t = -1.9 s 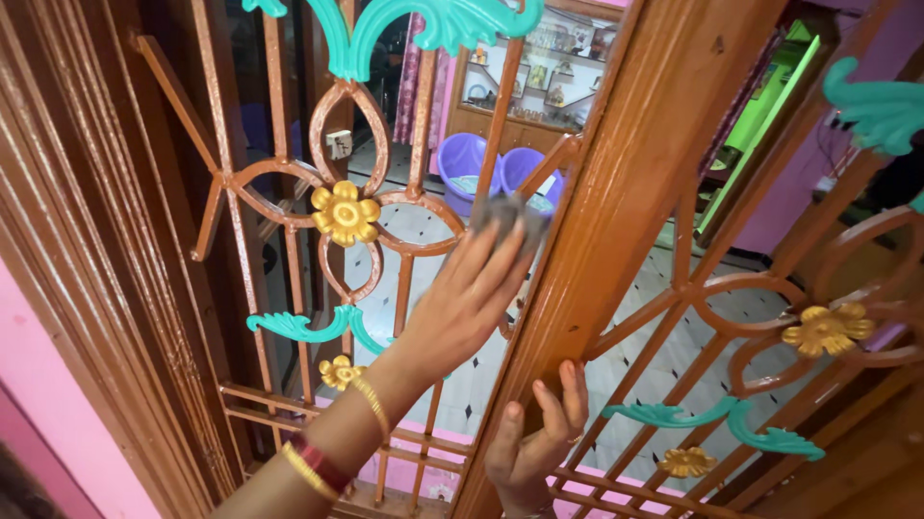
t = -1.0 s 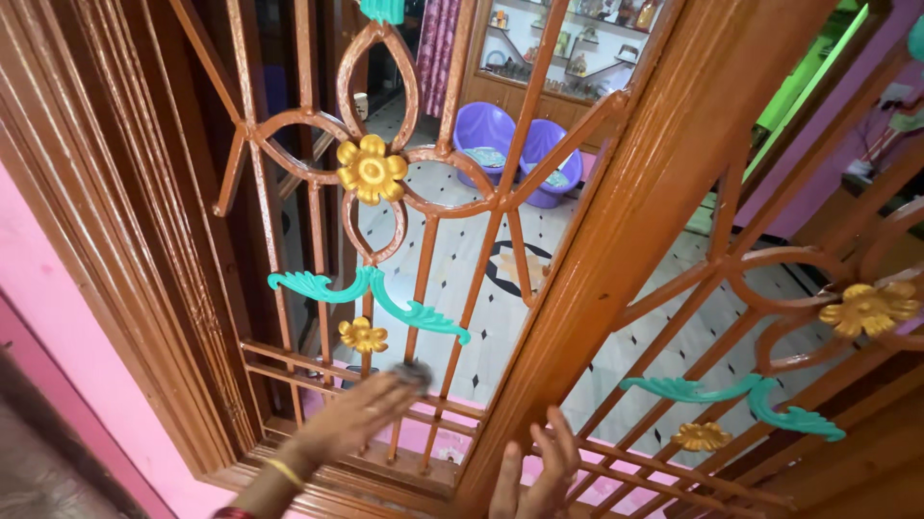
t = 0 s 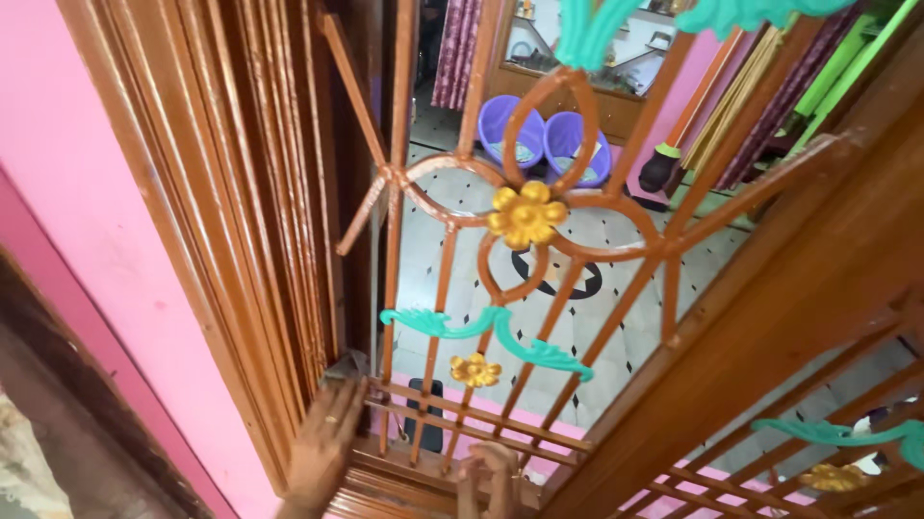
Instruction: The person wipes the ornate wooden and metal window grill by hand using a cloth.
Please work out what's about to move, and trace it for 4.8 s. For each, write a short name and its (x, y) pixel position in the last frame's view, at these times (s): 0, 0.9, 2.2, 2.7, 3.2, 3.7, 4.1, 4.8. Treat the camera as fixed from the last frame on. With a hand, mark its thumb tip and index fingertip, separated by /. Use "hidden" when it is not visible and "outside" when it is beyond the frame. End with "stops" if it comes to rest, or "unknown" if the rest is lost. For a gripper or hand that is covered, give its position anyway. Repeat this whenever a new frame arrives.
grey cleaning cloth: (345, 373) (454, 329) (509, 326) (523, 357) (486, 336) (477, 279) (474, 279) (500, 249)
left hand: (344, 422)/(364, 380) (381, 384)/(367, 330) (371, 316)/(431, 335) stops
right hand: (469, 464)/(479, 450) (450, 353)/(450, 313) (499, 328)/(493, 303) (511, 374)/(500, 355) (444, 348)/(467, 323) (467, 310)/(466, 272) (462, 314)/(462, 276) (462, 283)/(466, 263)

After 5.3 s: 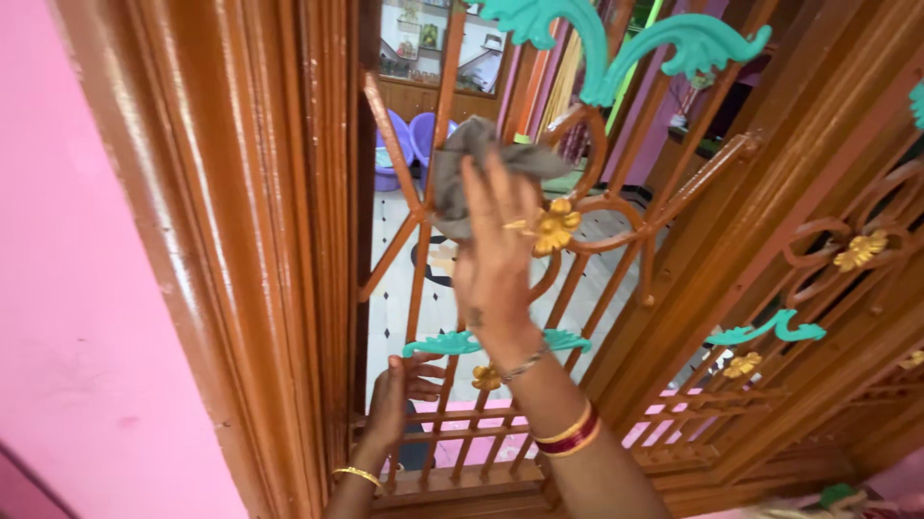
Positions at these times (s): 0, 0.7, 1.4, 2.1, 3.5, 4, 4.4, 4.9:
grey cleaning cloth: (484, 173) (397, 76) (344, 387) (327, 333) (442, 418) (395, 458) (493, 449) (413, 457)
left hand: (390, 357)/(436, 357) (390, 359)/(438, 359) (342, 414)/(354, 383) (310, 501)/(307, 482) (336, 478)/(368, 462) (334, 492)/(352, 467) (403, 476)/(389, 466) (379, 481)/(390, 462)
right hand: (473, 238)/(472, 171) (401, 114)/(384, 73) (337, 406)/(346, 369) (267, 401)/(305, 317) (463, 438)/(496, 400) (367, 480)/(353, 450) (471, 464)/(463, 447) (405, 477)/(402, 438)

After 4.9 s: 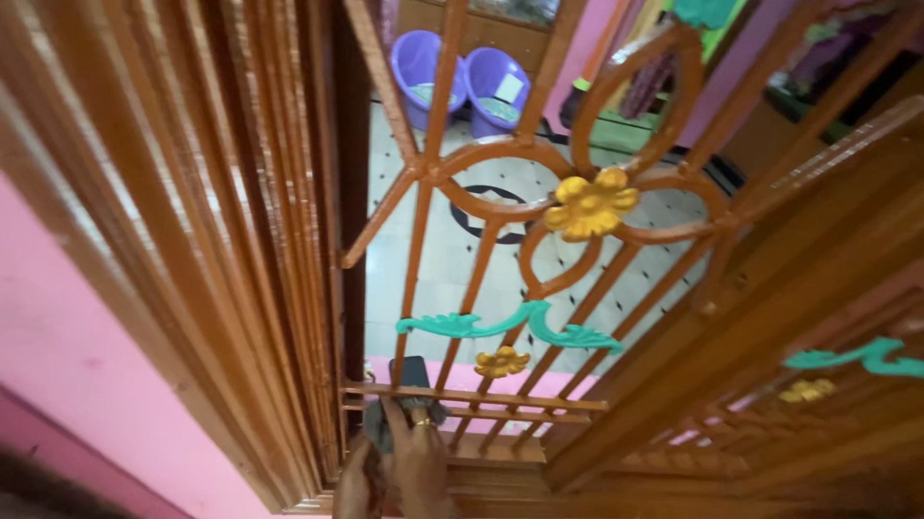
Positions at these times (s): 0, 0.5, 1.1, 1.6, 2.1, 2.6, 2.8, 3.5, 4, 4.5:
grey cleaning cloth: (400, 417) (559, 417) (497, 403) (560, 430) (538, 427) (513, 458) (525, 476) (504, 447) (503, 449) (487, 449)
left hand: (367, 430)/(382, 412) (394, 436)/(370, 416) (431, 440)/(422, 421) (461, 454)/(461, 444) (451, 468)/(450, 456) (492, 478)/(489, 465) (508, 483)/(493, 468) (527, 441)/(514, 417) (516, 481)/(513, 448) (512, 482)/(504, 441)
right hand: (390, 435)/(391, 397) (547, 415)/(570, 396) (479, 425)/(490, 396) (542, 448)/(575, 422) (538, 428)/(555, 418) (516, 454)/(530, 436) (534, 454)/(532, 447) (528, 435)/(532, 418) (515, 450)/(529, 420) (521, 474)/(522, 437)

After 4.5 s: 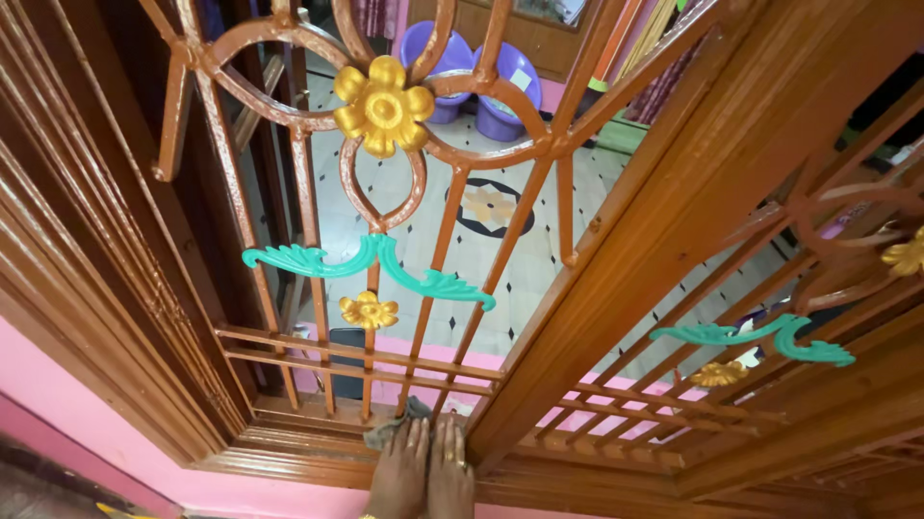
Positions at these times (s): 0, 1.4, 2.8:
grey cleaning cloth: (404, 427) (385, 418) (440, 405)
left hand: (424, 464)/(422, 421) (380, 473)/(387, 426) (284, 311)/(276, 287)
right hand: (437, 458)/(444, 420) (399, 435)/(412, 404) (437, 425)/(451, 396)

